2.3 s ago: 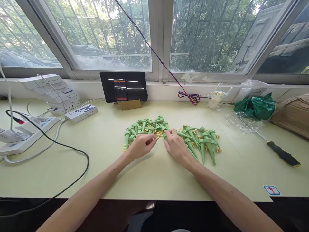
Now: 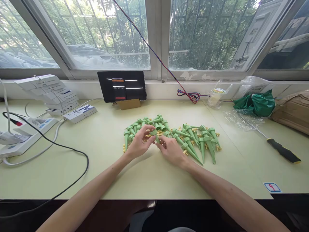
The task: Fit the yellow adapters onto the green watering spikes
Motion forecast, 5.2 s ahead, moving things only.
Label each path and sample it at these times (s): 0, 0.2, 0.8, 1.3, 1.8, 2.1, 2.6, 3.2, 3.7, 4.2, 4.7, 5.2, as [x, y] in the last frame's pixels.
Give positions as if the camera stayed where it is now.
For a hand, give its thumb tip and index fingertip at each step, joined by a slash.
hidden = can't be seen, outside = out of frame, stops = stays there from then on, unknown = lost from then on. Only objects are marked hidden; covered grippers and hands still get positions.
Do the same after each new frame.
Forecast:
green watering spike: [155, 136] [156, 136] [156, 138] [147, 135] [147, 136] [147, 136] [147, 137] [149, 138] [149, 138] [150, 138] [152, 140] [153, 140]
left hand: [155, 136]/[156, 131] [155, 136]/[157, 130] [156, 133]/[158, 130] [147, 125]/[148, 127] [147, 125]/[149, 128] [148, 125]/[149, 130] [149, 126]/[149, 131] [150, 127]/[153, 131] [150, 127]/[153, 130] [151, 127]/[153, 130] [154, 130]/[156, 130] [156, 135]/[159, 129]
right hand: [157, 143]/[157, 145] [157, 144]/[160, 145] [155, 145]/[159, 146] [160, 139]/[158, 140] [156, 143]/[152, 140] [156, 145]/[151, 141] [156, 145]/[154, 145] [160, 145]/[157, 147] [162, 144]/[156, 146] [160, 141]/[155, 144] [160, 137]/[156, 138] [160, 136]/[156, 136]

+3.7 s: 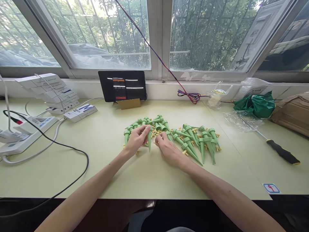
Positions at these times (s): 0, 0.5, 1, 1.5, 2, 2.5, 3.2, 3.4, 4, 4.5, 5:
left hand: [151, 127]/[153, 130] [151, 127]/[153, 130] [154, 130]/[157, 130] [156, 135]/[159, 129] stops
right hand: [162, 144]/[156, 146] [160, 141]/[155, 144] [160, 137]/[156, 138] [161, 136]/[157, 136] [161, 136]/[159, 137] [160, 137]/[157, 135] [161, 135]/[159, 135] [160, 135]/[160, 137] [161, 135]/[161, 139] stops

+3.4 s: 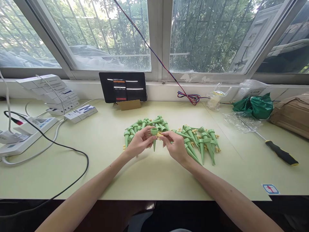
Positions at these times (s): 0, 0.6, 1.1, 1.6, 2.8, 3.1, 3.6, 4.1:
right hand: [161, 136]/[160, 138] [161, 136]/[161, 140] stops

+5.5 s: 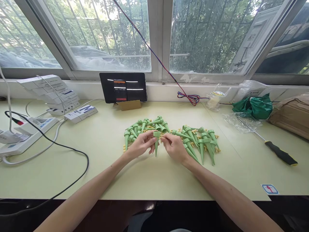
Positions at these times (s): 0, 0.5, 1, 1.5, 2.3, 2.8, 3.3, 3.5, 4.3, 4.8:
green watering spike: [156, 141] [156, 141] [157, 142] [155, 141] [141, 132] [156, 153] stops
yellow adapter: [162, 137] [162, 137] [161, 137] [159, 136] hidden hidden [159, 150] stops
left hand: [158, 138]/[161, 136] [158, 138]/[159, 138] [158, 138]/[160, 139] [157, 136]/[159, 132] [145, 124]/[145, 121] [162, 147]/[162, 145] [160, 145]/[158, 147] [160, 144]/[156, 146] [151, 134]/[150, 140] [151, 134]/[149, 141]
right hand: [162, 138]/[163, 145] [162, 138]/[163, 145] [161, 137]/[163, 145] [161, 136]/[160, 143] [163, 139]/[162, 140] [166, 130]/[165, 133] [163, 130]/[162, 133] [163, 130]/[162, 134] [160, 133]/[161, 137] [160, 130]/[160, 132]

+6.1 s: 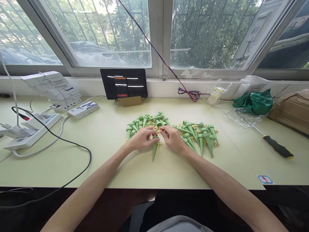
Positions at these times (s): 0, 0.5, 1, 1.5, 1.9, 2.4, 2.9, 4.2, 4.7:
green watering spike: [155, 148] [154, 143] [150, 135] [149, 132] [152, 131] [153, 132] stops
left hand: [159, 140]/[158, 139] [157, 135]/[156, 136] [155, 129]/[156, 129] [153, 123]/[151, 123] [154, 125]/[153, 123] [155, 126]/[154, 125] [156, 128]/[156, 125] stops
right hand: [161, 131]/[159, 131] [162, 131]/[160, 131] [163, 128]/[163, 130] [164, 128]/[163, 129] [163, 128]/[164, 128] [162, 128]/[162, 128] [161, 129]/[161, 129] [161, 129]/[160, 131] [161, 129]/[160, 134]

